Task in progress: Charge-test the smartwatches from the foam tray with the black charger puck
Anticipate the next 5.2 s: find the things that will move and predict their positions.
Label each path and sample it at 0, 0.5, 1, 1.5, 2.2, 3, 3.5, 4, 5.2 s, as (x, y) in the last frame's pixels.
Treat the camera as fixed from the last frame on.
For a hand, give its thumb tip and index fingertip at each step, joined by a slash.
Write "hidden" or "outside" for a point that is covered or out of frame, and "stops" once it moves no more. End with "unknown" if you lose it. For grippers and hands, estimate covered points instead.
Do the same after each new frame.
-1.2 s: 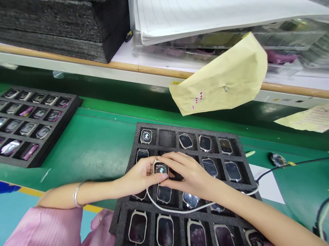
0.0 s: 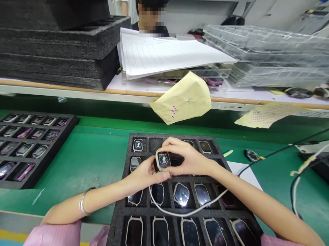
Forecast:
black charger puck with white cable: hidden (168, 167) (165, 169) hidden hidden hidden (167, 166) (178, 168) hidden
silver smartwatch: (163, 160) (155, 146) stops
silver smartwatch: (171, 144) (174, 145) (172, 173) (167, 168) (167, 173) (166, 168) (174, 144) stops
silver smartwatch: (188, 143) (188, 143) (188, 143) (188, 143) (188, 143) (188, 143) (190, 144) (192, 146) (173, 168)
left hand: (171, 172)/(168, 160) (179, 179)/(177, 168) (172, 192)/(174, 166) (176, 174)/(173, 168) (174, 178)/(177, 176) (175, 173)/(175, 160) (179, 177)/(174, 157) (192, 183)/(185, 166) (183, 176)/(181, 172)
right hand: (163, 164)/(157, 152) (176, 149)/(169, 141) (175, 179)/(172, 166) (166, 175)/(163, 163) (173, 180)/(164, 166) (168, 182)/(162, 160) (173, 150)/(171, 140) (194, 152)/(195, 146) (172, 175)/(170, 162)

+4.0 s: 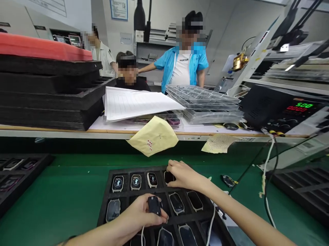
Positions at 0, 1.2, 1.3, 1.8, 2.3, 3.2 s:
silver smartwatch: (169, 177) (149, 205) (149, 206) (147, 211) (149, 210) (169, 190)
left hand: (167, 223)/(162, 203) (158, 215)/(158, 211) (158, 214)/(157, 212) (156, 221)/(155, 217) (161, 221)/(157, 215) (171, 222)/(168, 202)
right hand: (171, 184)/(171, 178) (149, 217)/(147, 200) (148, 220)/(146, 200) (147, 227)/(146, 207) (147, 230)/(148, 208) (166, 200)/(165, 183)

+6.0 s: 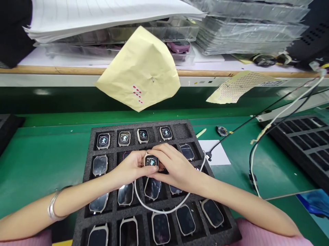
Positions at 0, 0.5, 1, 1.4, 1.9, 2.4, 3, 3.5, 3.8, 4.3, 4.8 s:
black charger puck with white cable: hidden hidden hidden (153, 162) (155, 166) (152, 170) hidden hidden hidden hidden hidden
silver smartwatch: (151, 162) (151, 163) (151, 162) (183, 127) (180, 131) stops
silver smartwatch: (187, 152) (187, 152) (187, 152) (187, 152) (189, 154) (180, 173) (147, 174) (144, 175) (145, 176) (145, 175) (146, 178)
left hand: (163, 169)/(162, 164) (165, 169)/(164, 165) (165, 169)/(164, 164) (164, 180)/(163, 158) (159, 185)/(166, 162) (151, 200)/(163, 169) (155, 196)/(156, 172) (155, 184)/(157, 174) (155, 184)/(157, 175) (155, 183)/(159, 173) (157, 188)/(157, 177)
right hand: (149, 174)/(147, 153) (150, 172)/(147, 156) (149, 173)/(146, 153) (179, 138)/(176, 125) (192, 159)/(184, 148) (182, 181)/(175, 162) (156, 178)/(146, 171) (150, 180)/(141, 167) (150, 181)/(141, 167) (146, 185)/(143, 164) (147, 185)/(143, 167)

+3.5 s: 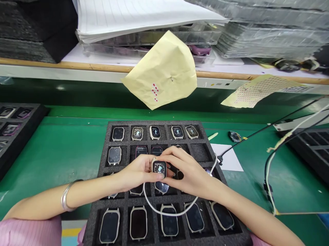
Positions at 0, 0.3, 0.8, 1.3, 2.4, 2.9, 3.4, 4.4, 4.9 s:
silver smartwatch: (159, 168) (159, 169) (160, 168) (160, 171) hidden hidden (201, 151) stops
silver smartwatch: (179, 150) (179, 150) (179, 150) (179, 150) (181, 161) (180, 165) (151, 166) (152, 170) (187, 156)
left hand: (170, 177)/(170, 169) (170, 177)/(170, 170) (170, 176)/(173, 169) (171, 181)/(170, 172) (162, 185)/(160, 167) (164, 195)/(166, 172) (163, 178)/(163, 166) (162, 180)/(162, 173) (158, 187)/(159, 171)
right hand: (162, 175)/(155, 161) (163, 175)/(156, 161) (159, 179)/(157, 158) (160, 179)/(157, 162) (180, 168)/(175, 154) (175, 175)/(173, 155) (154, 175)/(149, 159) (149, 183)/(148, 162) (183, 162)/(180, 147)

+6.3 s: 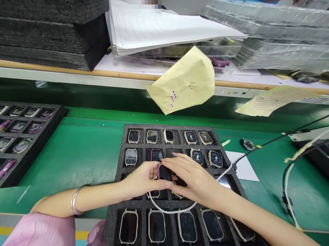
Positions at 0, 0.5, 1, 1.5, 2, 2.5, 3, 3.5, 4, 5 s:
black charger puck with white cable: hidden hidden hidden hidden (149, 182) (147, 180) hidden hidden hidden (143, 164)
purple smartwatch: (164, 172) (162, 171) (164, 172) (164, 175) (176, 158) (171, 150) (166, 140) stops
purple smartwatch: (157, 155) (157, 155) (157, 155) (157, 155) (157, 155) (155, 156) (144, 180) (144, 185) (146, 177) (152, 156)
left hand: (176, 186)/(174, 175) (173, 180)/(173, 173) (173, 180)/(173, 175) (175, 182)/(173, 177) (159, 202)/(162, 180) (154, 210)/(158, 180) (155, 189)/(156, 177) (155, 190)/(155, 181) (156, 183)/(157, 174) (158, 174)/(157, 163)
right hand: (168, 180)/(161, 165) (163, 182)/(161, 165) (163, 182)/(161, 165) (161, 184)/(161, 168) (175, 162)/(173, 152) (157, 161)/(157, 152) (149, 184)/(141, 174) outside outside/(156, 245) (152, 160)/(151, 148)

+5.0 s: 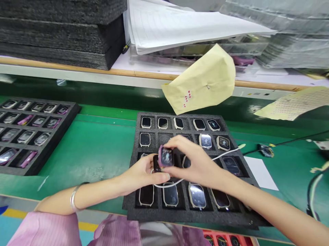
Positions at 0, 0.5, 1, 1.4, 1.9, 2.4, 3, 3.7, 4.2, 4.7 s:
black charger puck with white cable: (156, 164) (155, 166) (145, 171) (143, 171) hidden hidden hidden (152, 195) (144, 182) hidden
purple smartwatch: (166, 156) (161, 131) (159, 135) (157, 139) stops
silver smartwatch: (145, 139) (145, 139) (144, 138) (146, 138) (145, 170) (144, 176) (146, 175) (141, 139) stops
silver smartwatch: hidden (143, 157) (143, 157) (143, 157) (143, 157) (143, 157) (143, 157) (143, 161) (148, 161) (145, 180)
left hand: (172, 175)/(170, 164) (166, 180)/(166, 167) (153, 183)/(157, 175) (150, 192)/(155, 170) (156, 178)/(155, 170) (156, 178)/(156, 174) (157, 178)/(159, 175) (164, 220)/(161, 201) (154, 208)/(155, 180) (157, 186)/(158, 175)
right hand: (164, 161)/(164, 148) (160, 140)/(160, 128) (147, 143)/(146, 135) (145, 149)/(146, 140) (147, 176)/(142, 164) (147, 181)/(139, 167) (147, 184)/(142, 168) (143, 162)/(148, 155) (150, 170)/(147, 160) (153, 184)/(145, 172)

